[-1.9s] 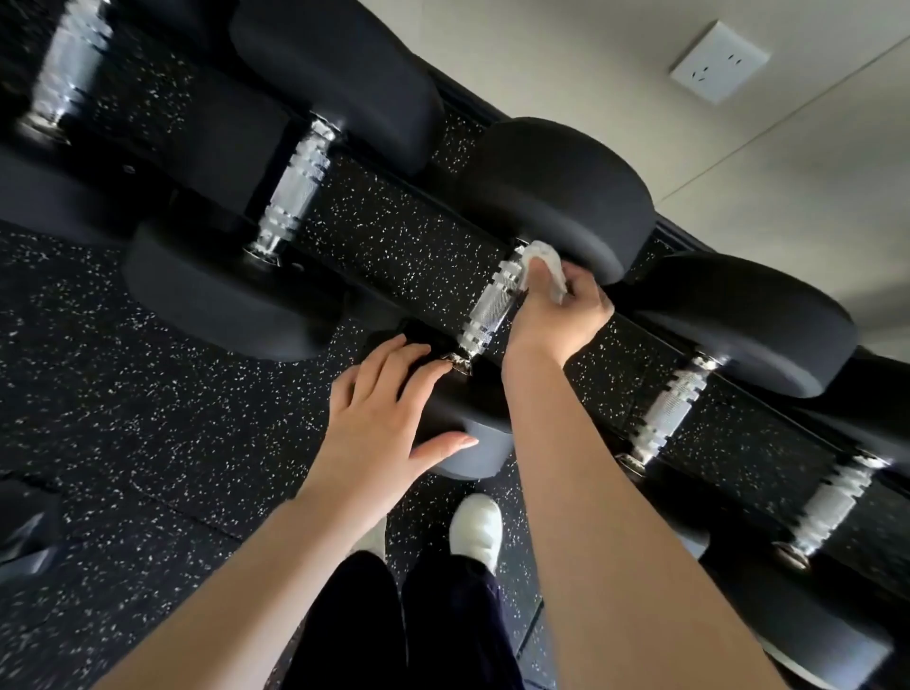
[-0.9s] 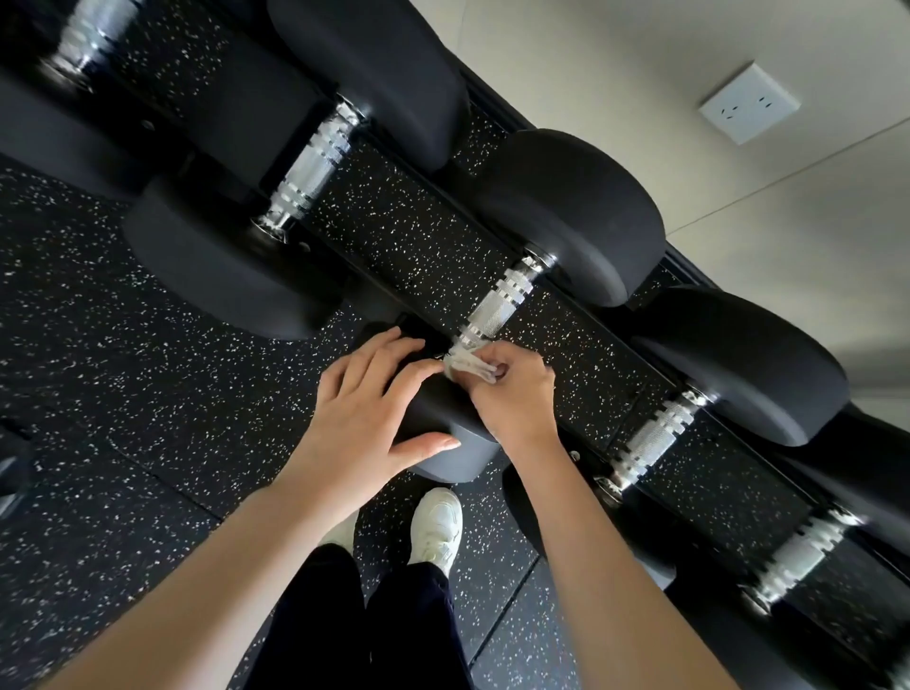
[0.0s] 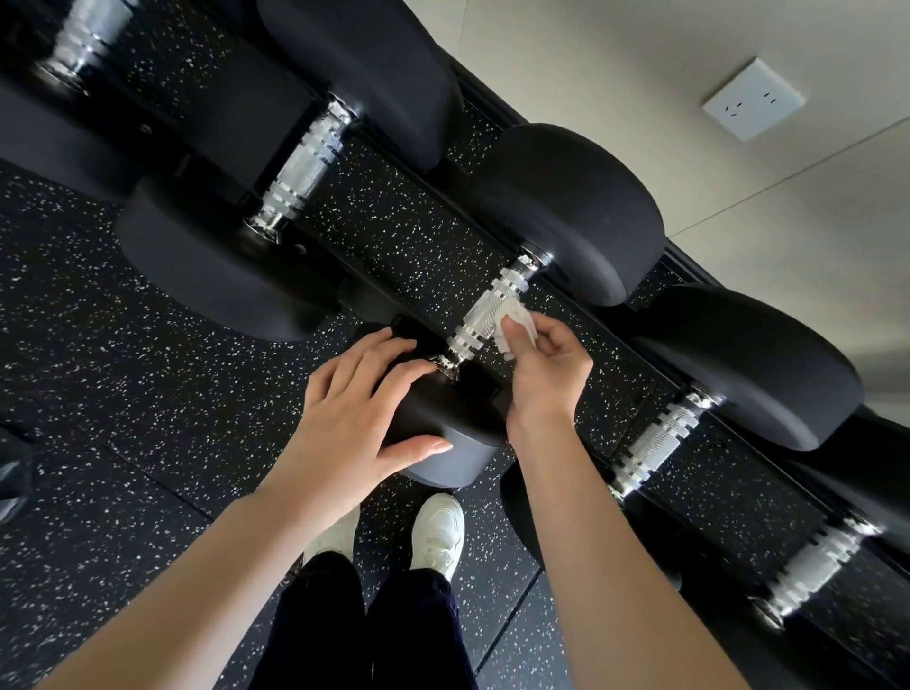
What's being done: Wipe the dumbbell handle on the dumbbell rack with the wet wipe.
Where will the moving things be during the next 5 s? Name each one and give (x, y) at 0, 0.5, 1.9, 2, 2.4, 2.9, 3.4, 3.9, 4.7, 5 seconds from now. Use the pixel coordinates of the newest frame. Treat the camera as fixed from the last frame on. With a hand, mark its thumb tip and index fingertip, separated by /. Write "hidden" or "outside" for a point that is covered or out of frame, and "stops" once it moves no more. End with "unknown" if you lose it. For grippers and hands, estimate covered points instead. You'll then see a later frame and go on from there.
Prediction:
white wet wipe: (512, 323) (538, 284) (482, 332) (472, 345) (483, 370) (463, 349) (461, 311) (511, 263) (453, 350) (490, 357)
right hand: (504, 324)/(520, 314) (535, 270)/(540, 276) (484, 329)/(489, 320) (478, 341)/(483, 333) (470, 372)/(472, 374) (443, 348)/(450, 340) (454, 310)/(457, 300) (496, 256)/(505, 259) (431, 348)/(435, 350) (467, 352)/(477, 355)

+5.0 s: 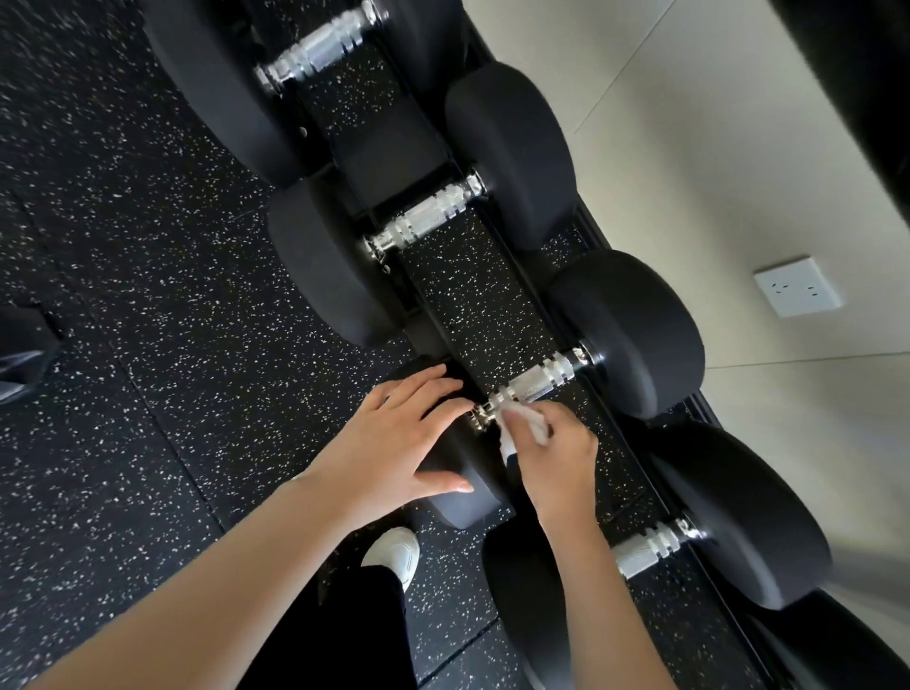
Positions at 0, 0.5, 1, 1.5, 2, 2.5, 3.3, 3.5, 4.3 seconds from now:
white wet wipe: (522, 424) (509, 398) (474, 391) (508, 439) (515, 354) (461, 204) (385, 243) (390, 248) (471, 214)
left hand: (474, 480)/(466, 405) (426, 430)/(411, 361) (438, 446)/(431, 378) (437, 444)/(429, 383) (387, 342)/(380, 290) (340, 273)/(335, 212) (342, 260)/(340, 201) (341, 260)/(340, 198) (344, 256)/(342, 193)
right hand: (504, 412)/(512, 418) (492, 383)/(497, 391) (468, 381)/(477, 386) (494, 430)/(496, 434) (505, 340)/(503, 347) (458, 190)/(462, 199) (373, 235)/(385, 235) (376, 247)/(382, 248) (471, 204)/(481, 198)

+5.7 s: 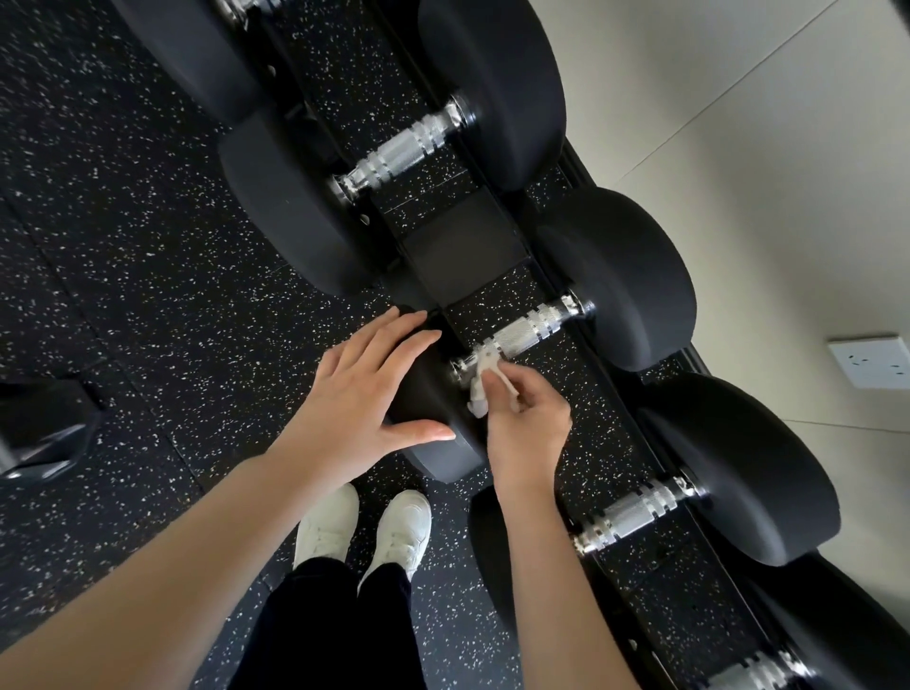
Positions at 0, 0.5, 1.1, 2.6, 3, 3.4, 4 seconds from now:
white wet wipe: (491, 381) (465, 355) (549, 297) (442, 168) (460, 121) (369, 171) (392, 188)
left hand: (457, 423)/(439, 330) (454, 423)/(440, 329) (457, 424)/(439, 324) (329, 223)/(301, 146) (321, 208)/(310, 124) (322, 206)/(312, 127) (327, 213)/(315, 134)
right hand: (486, 378)/(485, 367) (456, 345)/(460, 341) (550, 289)/(555, 286) (444, 150)/(445, 157) (459, 112)/(468, 112) (361, 167)/(381, 170) (382, 190)/(388, 187)

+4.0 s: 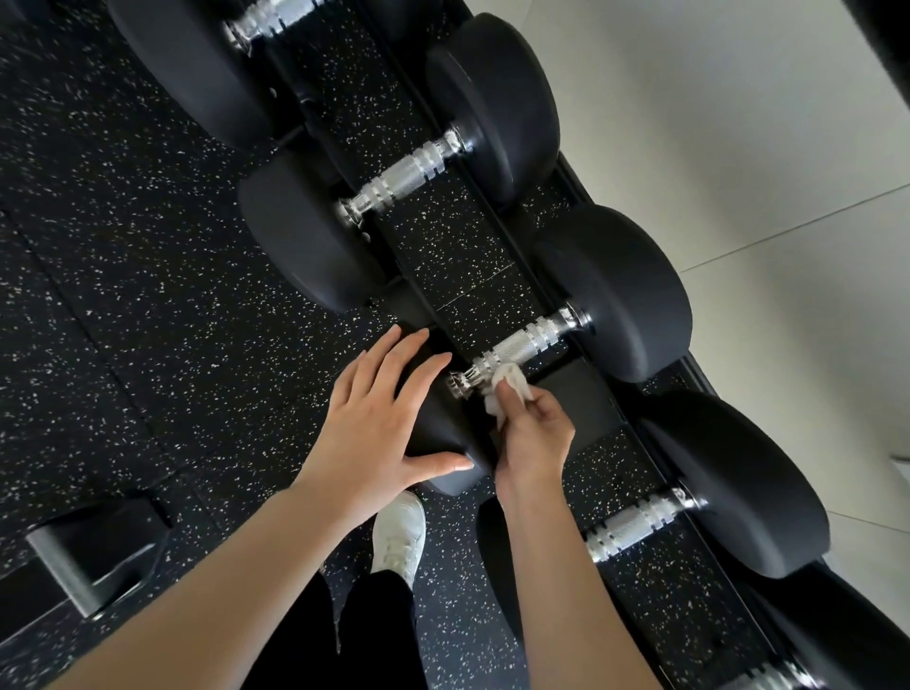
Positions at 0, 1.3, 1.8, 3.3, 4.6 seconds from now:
white wet wipe: (506, 387) (493, 393) (537, 362) (538, 334) (453, 157)
left hand: (471, 455)/(444, 356) (472, 458)/(446, 360) (471, 456)/(445, 360) (461, 439)/(438, 349) (315, 229)/(307, 172)
right hand: (495, 386)/(504, 387) (492, 382)/(493, 375) (526, 350)/(542, 354) (531, 329)/(532, 328) (441, 152)/(459, 162)

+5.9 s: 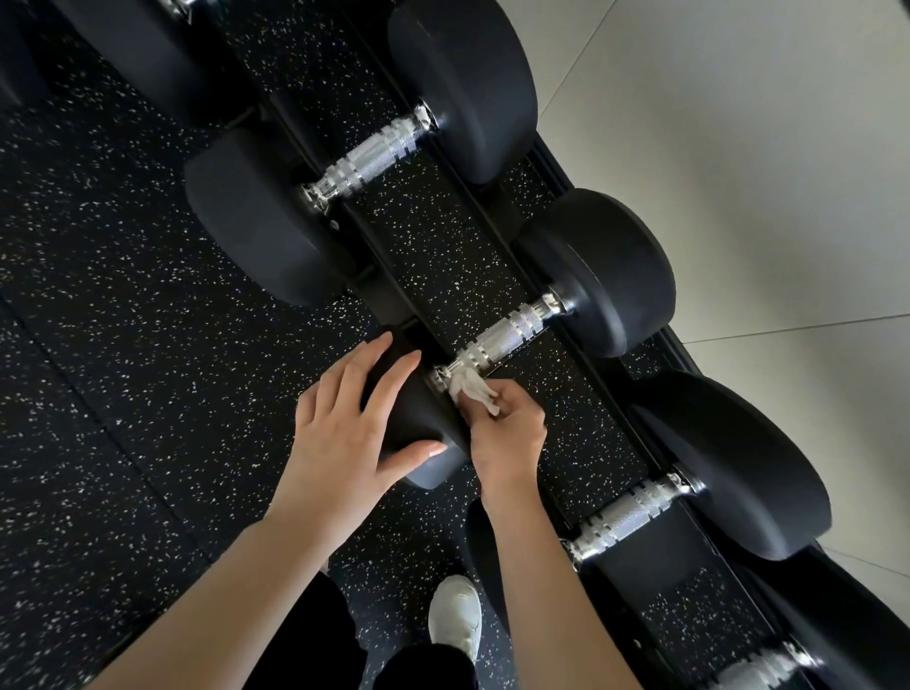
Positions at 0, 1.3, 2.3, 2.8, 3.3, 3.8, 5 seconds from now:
white wet wipe: (472, 386) (564, 333) (482, 362) (485, 394) (456, 367) (494, 313) (437, 340)
left hand: (438, 438)/(412, 356) (438, 437)/(411, 354) (446, 435)/(414, 353) (440, 437)/(411, 351) (438, 435)/(412, 353) (435, 438)/(413, 353) (317, 298)/(290, 225)
right hand: (462, 391)/(465, 387) (552, 321)/(563, 322) (480, 369)/(488, 357) (488, 392)/(483, 389) (440, 360)/(447, 352) (491, 297)/(498, 296) (431, 333)/(434, 339)

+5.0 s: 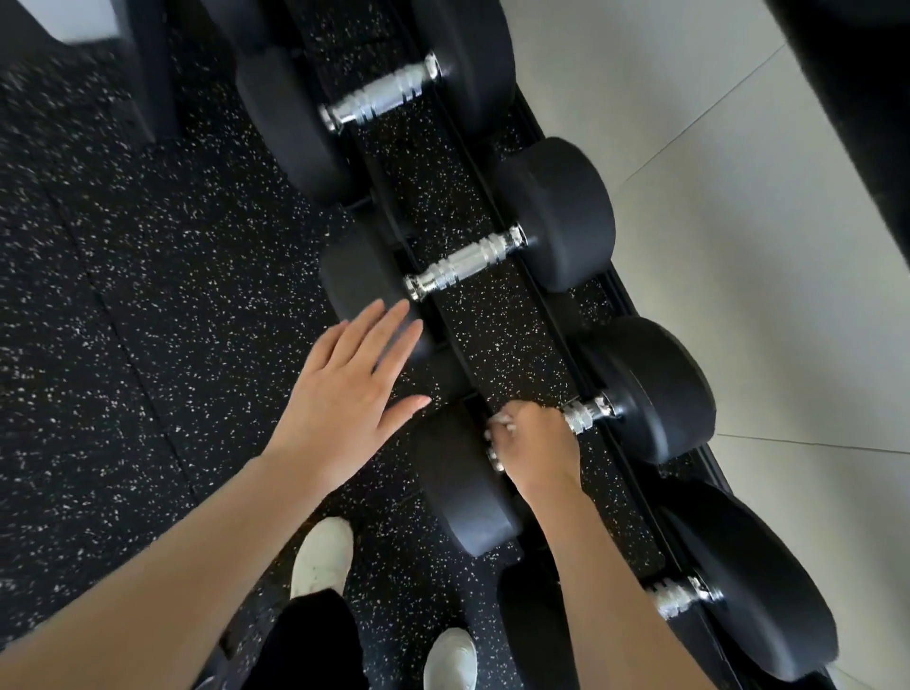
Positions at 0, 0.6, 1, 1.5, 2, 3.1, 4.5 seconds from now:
white wet wipe: (499, 424) (507, 268) (516, 247) (433, 287) (455, 298) (457, 294) (492, 239)
left hand: (424, 391)/(406, 323) (408, 338)/(386, 256) (409, 326)/(387, 257) (412, 334)/(390, 258) (408, 333)/(390, 259) (411, 330)/(391, 258) (409, 326)/(392, 259)
right hand: (495, 417)/(495, 422) (507, 255)/(506, 259) (515, 239)/(523, 246) (423, 276)/(434, 286) (446, 291)/(449, 292) (449, 296)/(458, 283) (485, 220)/(498, 227)

